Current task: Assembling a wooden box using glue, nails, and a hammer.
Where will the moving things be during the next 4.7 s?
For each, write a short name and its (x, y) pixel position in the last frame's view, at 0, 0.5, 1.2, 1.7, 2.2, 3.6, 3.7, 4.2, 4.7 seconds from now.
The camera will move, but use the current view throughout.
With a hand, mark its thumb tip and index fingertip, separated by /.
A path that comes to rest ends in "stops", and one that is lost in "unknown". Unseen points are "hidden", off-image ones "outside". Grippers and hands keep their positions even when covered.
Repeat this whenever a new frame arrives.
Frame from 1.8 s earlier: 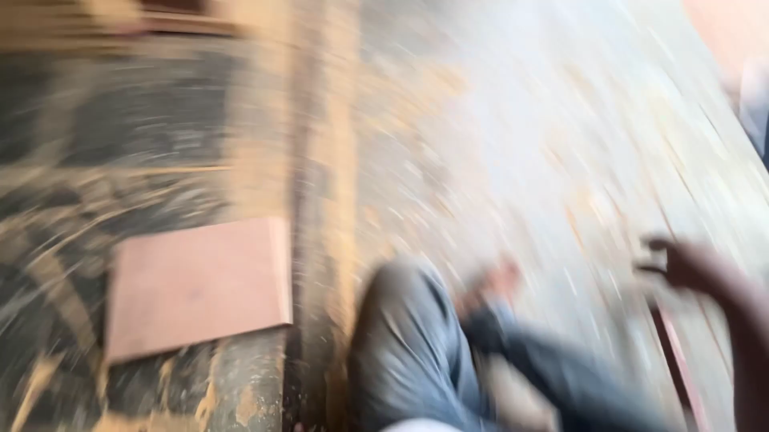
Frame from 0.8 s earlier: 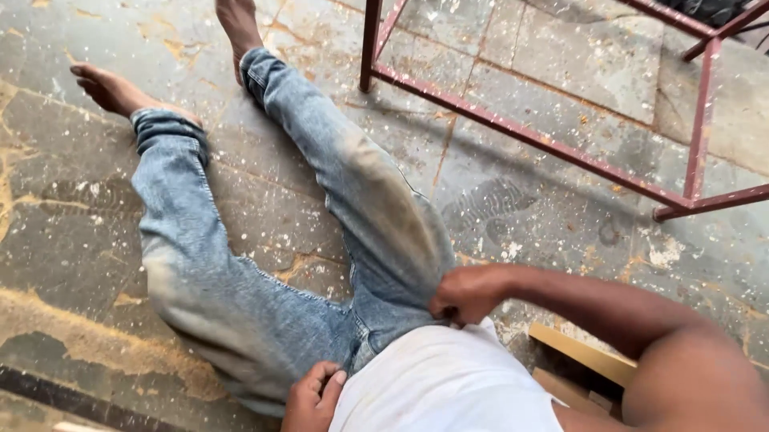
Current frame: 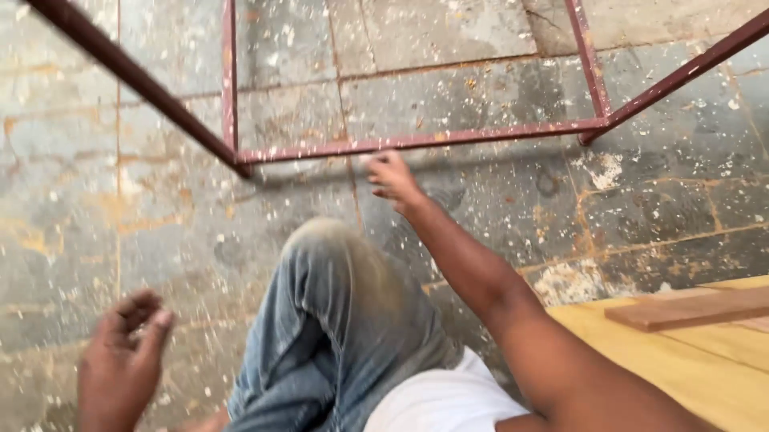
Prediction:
red metal frame stand: (421, 126) (410, 152) (463, 137) (476, 138) (448, 149) stops
left hand: (166, 315)/(147, 300) (145, 127)/(110, 112) (297, 62)/(272, 38) (350, 57)/(336, 40) (252, 307)/(238, 310) outside outside outside outside
right hand: (362, 158)/(367, 159) (426, 171)/(423, 170) (496, 147)/(492, 150) (511, 138)/(506, 144) (450, 150)/(462, 144) outside outside outside outside

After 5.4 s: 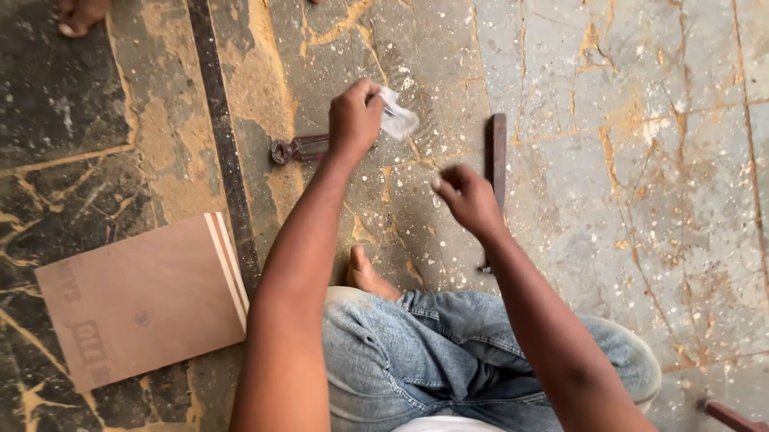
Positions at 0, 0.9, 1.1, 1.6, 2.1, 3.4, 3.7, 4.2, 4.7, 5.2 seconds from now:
small plastic bag of nails: (394, 115) (462, 200) (460, 202) (453, 193) (453, 202) (639, 240) (649, 251) (634, 250) (642, 244) (630, 222)
left hand: (380, 98)/(381, 97) (452, 216)/(451, 218) (431, 211)/(429, 214) (443, 192)/(434, 197) (428, 195)/(430, 194) (594, 221)/(586, 216) (606, 240)/(599, 236) (590, 222)/(592, 226) (591, 230)/(595, 219) (593, 202)/(590, 197)
right hand: (436, 185)/(447, 177) (465, 212)/(468, 201) (467, 218)/(468, 207) (472, 227)/(472, 217) (481, 223)/(481, 214) (635, 249)/(634, 239) (639, 260)/(656, 247) (649, 257)/(646, 251) (630, 256)/(638, 252) (641, 232)/(637, 226)

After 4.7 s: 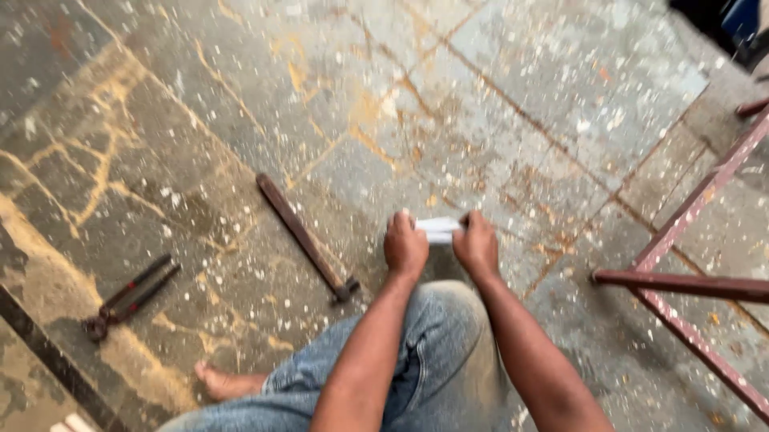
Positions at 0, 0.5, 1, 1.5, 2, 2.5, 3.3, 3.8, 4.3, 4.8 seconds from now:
wooden-handled hammer: (306, 240) (306, 240) (306, 240) (306, 240) (306, 240) (306, 240) (306, 240) (302, 221) (476, 256) (530, 244)
small plastic bag of nails: (439, 228) (429, 209) (429, 220) (433, 238) (447, 238) (457, 245) (487, 258) (500, 253) stops
left hand: (416, 229)/(411, 219) (408, 201)/(406, 197) (411, 219)/(402, 202) (422, 247)/(419, 246) (440, 245)/(440, 242) (443, 244)/(450, 241) (439, 240)/(438, 234) (337, 246)/(300, 233) (437, 240)/(448, 240) (332, 295)/(330, 278)
right hand: (461, 230)/(465, 222) (457, 204)/(455, 198) (441, 228)/(449, 210) (448, 246)/(447, 233) (456, 258)/(459, 236) (473, 257)/(471, 251) (495, 278)/(502, 280) (521, 288)/(524, 289) (504, 275)/(512, 265) (498, 293)/(521, 276)

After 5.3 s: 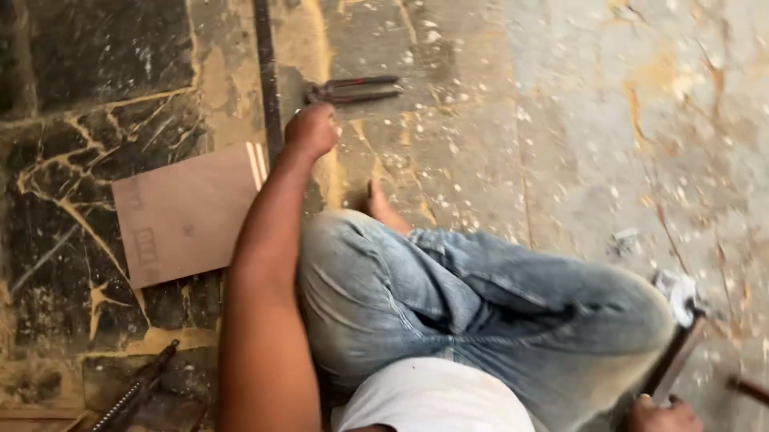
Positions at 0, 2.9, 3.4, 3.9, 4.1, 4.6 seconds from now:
wooden-handled hammer: (676, 360) (687, 344) stops
plywood board with printed logo: (186, 216) (186, 216) (186, 216) (186, 216) (186, 216) (203, 211)
plywood board with printed logo: hidden hidden hidden hidden (167, 249) (182, 238)
left hand: (334, 132)/(331, 116) (423, 240)/(418, 207) (443, 215)/(442, 195) (347, 199)/(344, 189) (270, 223)/(238, 221) (233, 257)/(211, 280)

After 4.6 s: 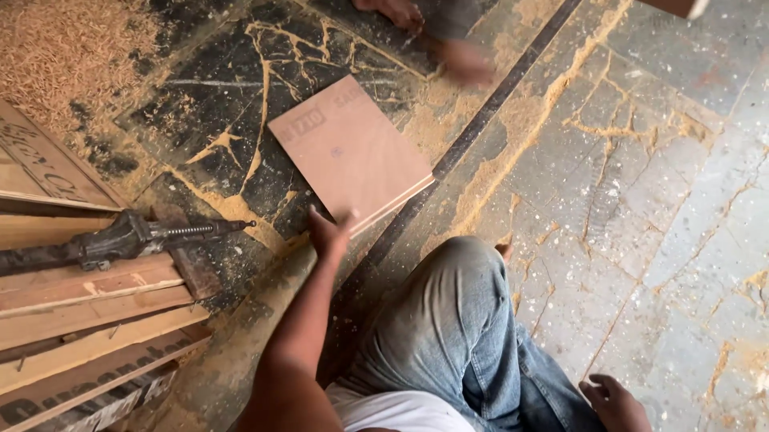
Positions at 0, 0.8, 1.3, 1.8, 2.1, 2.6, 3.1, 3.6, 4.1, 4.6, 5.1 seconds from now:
plywood board with printed logo: (348, 154) (373, 146) (645, 199) (658, 326) (650, 352) (642, 364) (642, 365) (641, 360) (636, 362) (628, 318) (619, 307)
left hand: (355, 209)/(312, 202) (359, 191)/(347, 176) (536, 262)/(548, 244) (640, 233)/(650, 203) (621, 288)/(625, 267) (617, 290)/(632, 266) (621, 283)/(627, 272) (617, 281)/(616, 266) (610, 288)/(621, 263) (670, 351)/(709, 303) (631, 291)/(626, 245)
right hand: (583, 384)/(595, 377) (580, 379)/(588, 369) (666, 350)/(707, 329) outside outside outside outside outside outside (722, 387)/(744, 382) outside

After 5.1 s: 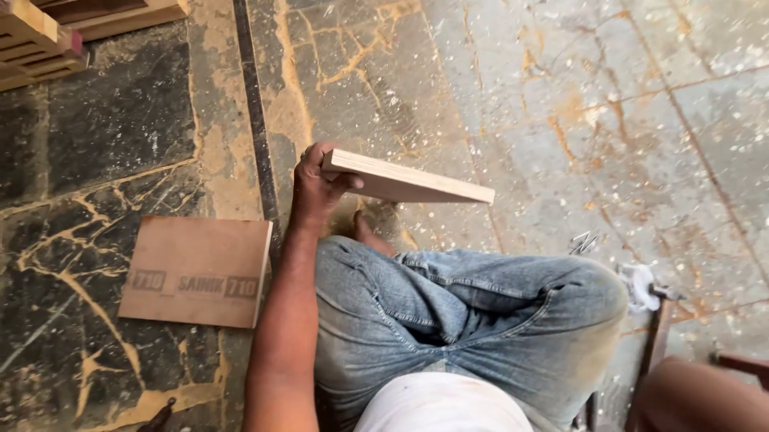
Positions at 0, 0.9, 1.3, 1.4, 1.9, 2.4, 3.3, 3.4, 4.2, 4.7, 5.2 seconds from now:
plywood board with printed logo: (406, 181) (405, 178) (508, 160) (521, 173) (531, 200) (477, 183) (470, 185) (469, 186) (476, 184) (469, 183) (462, 180)
left hand: (366, 184)/(341, 155) (402, 185)/(374, 146) (390, 174)/(407, 167) (445, 196)/(463, 196) (484, 210)/(500, 179) (402, 176)/(376, 146) (405, 178)/(381, 146) (405, 178)/(381, 148) (410, 180)/(386, 148) (402, 185)/(381, 144) (396, 179)/(369, 135)
right hand: (639, 264)/(661, 240) (438, 189)/(454, 157) (633, 160)/(612, 144) (632, 166)/(606, 148) (624, 183)/(602, 173) (566, 179)/(561, 178) (552, 175)/(577, 149) (552, 176)/(577, 150) (552, 177)/(578, 151) (544, 187)/(581, 154) (550, 188)/(587, 158)

